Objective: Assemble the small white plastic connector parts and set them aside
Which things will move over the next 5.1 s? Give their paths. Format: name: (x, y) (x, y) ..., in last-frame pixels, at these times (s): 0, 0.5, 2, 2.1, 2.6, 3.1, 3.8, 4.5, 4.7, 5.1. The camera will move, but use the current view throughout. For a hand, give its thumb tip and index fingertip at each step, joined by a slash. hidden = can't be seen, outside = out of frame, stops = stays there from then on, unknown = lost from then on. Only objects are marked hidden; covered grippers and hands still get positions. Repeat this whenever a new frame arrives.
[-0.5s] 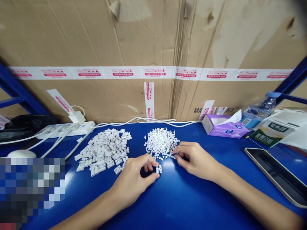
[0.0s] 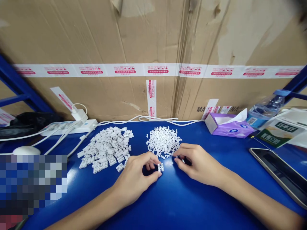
white plastic connector housing: (161, 167) (160, 167) (165, 175) (165, 176) (165, 175) (166, 173) (168, 178) (167, 171) (168, 169) (169, 167)
tiny white plastic lever: (174, 158) (175, 155) (168, 174) (168, 175) (167, 172) hidden hidden hidden hidden hidden
left hand: (159, 171)/(161, 166) (159, 170)/(161, 166) (160, 178)/(169, 174) (161, 179)/(169, 177) (165, 178)/(167, 178) (163, 177)/(167, 178) (166, 181)/(170, 177) (163, 176)/(168, 168) (163, 175)/(166, 166) (154, 163)/(160, 159)
right hand: (177, 160)/(174, 162) (177, 157)/(173, 158) (174, 178)/(174, 176) (174, 178)/(173, 175) (171, 175)/(169, 167) (166, 175)/(166, 158) (167, 178)/(168, 161) (172, 179)/(165, 168) (175, 175)/(165, 165) (174, 170)/(170, 160)

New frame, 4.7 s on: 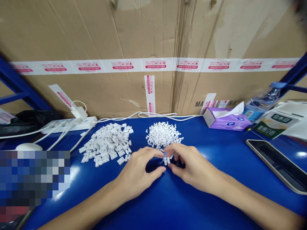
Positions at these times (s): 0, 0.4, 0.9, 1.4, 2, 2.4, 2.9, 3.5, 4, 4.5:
tiny white plastic lever: hidden hidden hidden (158, 151) (160, 155) (159, 158) (161, 161) (165, 163) (165, 163) (164, 161)
left hand: (162, 166)/(165, 158) (154, 155)/(159, 152) (152, 153)/(158, 149) (154, 152)/(160, 147) (157, 156)/(161, 162) (157, 157)/(165, 157) (160, 162)/(164, 164) (165, 163)/(168, 166) (164, 162)/(169, 166) (163, 162)/(166, 160)
right hand: (174, 165)/(164, 157) (173, 161)/(168, 152) (181, 151)/(181, 131) (181, 153)/(180, 135) (173, 165)/(168, 160) (173, 164)/(169, 162) (173, 164)/(167, 162) (173, 166)/(167, 164) (172, 166)/(165, 163) (171, 165)/(165, 162)

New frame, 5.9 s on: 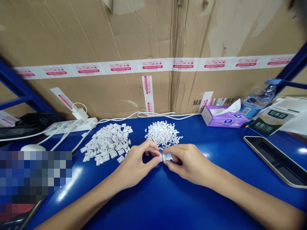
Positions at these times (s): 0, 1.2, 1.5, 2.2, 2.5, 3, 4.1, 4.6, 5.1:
white plastic connector housing: (163, 157) (218, 136) stops
left hand: (160, 157)/(159, 153) (158, 170)/(160, 153) (158, 171)/(160, 155) (158, 170)/(160, 154) (157, 170)/(160, 153) (157, 170)/(159, 154) (120, 139)/(122, 139) (122, 141)/(127, 141) (114, 163)/(126, 157)
right hand: (168, 161)/(164, 159) (175, 174)/(171, 150) (173, 176)/(167, 152) (173, 177)/(167, 153) (173, 177)/(168, 153) (168, 165)/(160, 162) unknown

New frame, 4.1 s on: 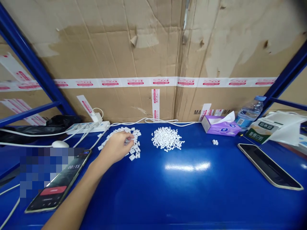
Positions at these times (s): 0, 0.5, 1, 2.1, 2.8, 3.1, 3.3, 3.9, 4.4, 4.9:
white plastic connector housing: hidden hidden (134, 156) (168, 162) (174, 157) (173, 157) (173, 157) (173, 158) (172, 158) (172, 152)
tiny white plastic lever: hidden hidden hidden hidden (178, 148) (179, 151) (176, 153) (176, 159) (175, 159) (175, 155)
left hand: (134, 139)/(135, 140) (136, 141)/(139, 141) (129, 159)/(138, 155) (167, 165)/(167, 160) (172, 160)/(172, 157) (172, 159)/(172, 157) (171, 160)/(173, 157) (172, 161)/(174, 158) (172, 160)/(175, 159) (173, 157)/(173, 153)

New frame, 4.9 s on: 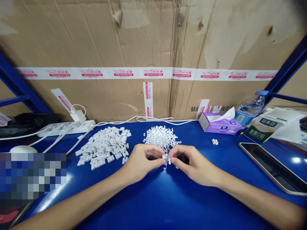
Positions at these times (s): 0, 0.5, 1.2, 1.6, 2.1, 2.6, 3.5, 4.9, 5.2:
left hand: (166, 163)/(167, 158) (168, 163)/(166, 158) (168, 164)/(166, 158) (168, 163)/(166, 158) (169, 163)/(167, 158) (168, 164)/(167, 158) (164, 163)/(167, 165) (160, 163)/(163, 158) (162, 177)/(166, 156)
right hand: (170, 159)/(169, 163) (171, 158)/(170, 161) (172, 158)/(170, 161) (173, 158)/(171, 161) (173, 159)/(172, 162) (171, 160)/(167, 154) (171, 159)/(170, 152) (176, 161)/(172, 158) (177, 178)/(170, 155)

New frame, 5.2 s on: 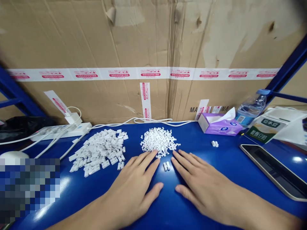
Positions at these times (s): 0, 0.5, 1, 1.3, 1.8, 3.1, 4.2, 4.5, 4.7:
white plastic connector housing: (166, 167) (166, 167) (166, 167) (166, 167) (166, 166) (164, 173) (163, 174) (165, 168) (165, 166)
tiny white plastic lever: hidden hidden hidden (157, 161) (154, 167) (162, 174) hidden hidden hidden
left hand: (159, 184)/(163, 161) (154, 192)/(163, 160) (153, 182)/(161, 161) (152, 173)/(160, 166) (152, 167)/(162, 167) (162, 173)/(163, 177) (161, 174)/(161, 171) (155, 169)/(159, 166) (154, 175)/(159, 166)
right hand: (175, 185)/(168, 160) (177, 191)/(167, 161) (175, 187)/(168, 161) (175, 188)/(168, 162) (170, 170)/(164, 165) (167, 177)/(161, 173) (164, 179)/(159, 175) (166, 171)/(163, 166) (167, 173)/(164, 164)

